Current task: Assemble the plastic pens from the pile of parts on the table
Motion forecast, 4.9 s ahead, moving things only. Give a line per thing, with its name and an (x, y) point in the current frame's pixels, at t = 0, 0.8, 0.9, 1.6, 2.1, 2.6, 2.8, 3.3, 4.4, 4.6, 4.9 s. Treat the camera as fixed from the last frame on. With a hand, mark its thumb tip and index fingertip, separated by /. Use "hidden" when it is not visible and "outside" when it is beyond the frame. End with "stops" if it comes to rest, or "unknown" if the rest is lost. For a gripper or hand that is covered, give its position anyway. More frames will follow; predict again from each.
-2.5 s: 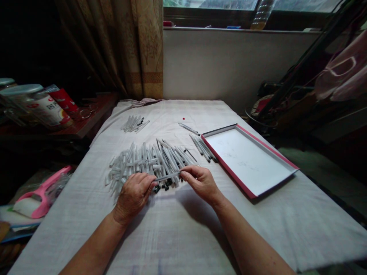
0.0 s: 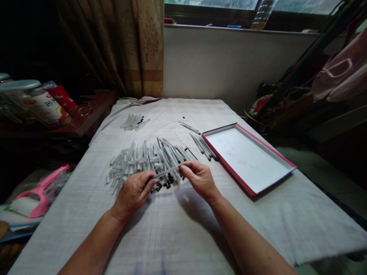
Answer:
translucent grey plastic pen: (166, 172) (149, 162) (158, 165) (167, 176) (169, 173) hidden hidden hidden hidden hidden hidden
translucent grey plastic pen: (189, 128) (189, 128) (189, 128) (189, 128) (189, 128) (189, 128) (189, 128) (188, 126) (179, 133) (178, 133) (176, 136)
left hand: (155, 181)/(155, 179) (142, 173)/(145, 165) (146, 175)/(151, 167) (158, 183)/(164, 174) (151, 180)/(148, 189) (147, 159)/(145, 154) (145, 163)/(144, 155) (127, 165)/(130, 156) (128, 165)/(131, 157) (127, 165)/(130, 157) (133, 167)/(135, 156)
right hand: (180, 166)/(177, 170) (198, 155)/(197, 155) (191, 158)/(190, 158) (177, 168)/(180, 180) (190, 163)/(190, 170) (187, 160)/(186, 155) (194, 153)/(191, 154) (196, 130)/(195, 129) (183, 137)/(186, 137) (183, 138)/(185, 137) (189, 142)/(186, 144)

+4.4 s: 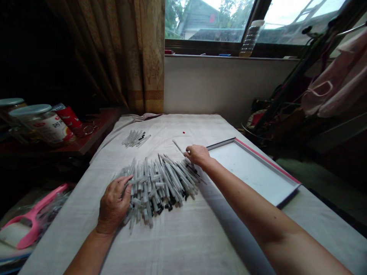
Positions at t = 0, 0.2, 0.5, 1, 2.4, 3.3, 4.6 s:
translucent grey plastic pen: (181, 150) (179, 149) (178, 154) (174, 199) (172, 203) (171, 201) (159, 188)
left hand: (130, 185)/(133, 177) (128, 185)/(131, 176) (135, 188)/(137, 177) (159, 206)/(159, 201) (156, 209)/(157, 207) (156, 210)/(158, 214) (151, 201)/(152, 209)
right hand: (185, 153)/(187, 153) (184, 154)/(186, 153) (190, 159)/(188, 161) (186, 190)/(189, 194) (186, 196)/(183, 192) (187, 196)/(183, 195) (193, 178)/(191, 178)

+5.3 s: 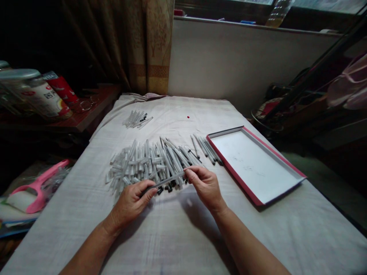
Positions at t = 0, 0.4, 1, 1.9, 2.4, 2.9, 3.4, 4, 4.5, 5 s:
translucent grey plastic pen: (167, 180) (140, 168) (166, 181) hidden hidden hidden hidden hidden hidden hidden
translucent grey plastic pen: (195, 147) (195, 147) (195, 147) (195, 147) (195, 146) (171, 176) (172, 176) (171, 179) stops
left hand: (155, 189)/(156, 191) (135, 176)/(137, 174) (154, 190)/(158, 183) (140, 157)/(140, 150) (141, 172)/(144, 163) (157, 183)/(158, 176) (157, 184)/(157, 179) (156, 186)/(156, 184) stops
right hand: (188, 169)/(186, 171) (204, 159)/(203, 159) (180, 171)/(182, 183) (188, 161)/(186, 160) (200, 151)/(201, 154) (184, 171)/(183, 175) (186, 171)/(185, 179) (186, 177)/(183, 171) (187, 174)/(184, 174) (186, 175)/(185, 178)

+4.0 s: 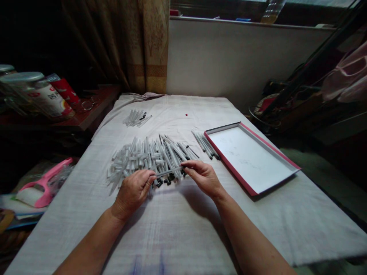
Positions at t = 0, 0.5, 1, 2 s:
translucent grey plastic pen: (169, 171) (170, 171) (171, 172) (156, 175)
right hand: (183, 170)/(180, 164) (184, 167)/(181, 167) (183, 168)/(182, 171) (189, 160)/(187, 159)

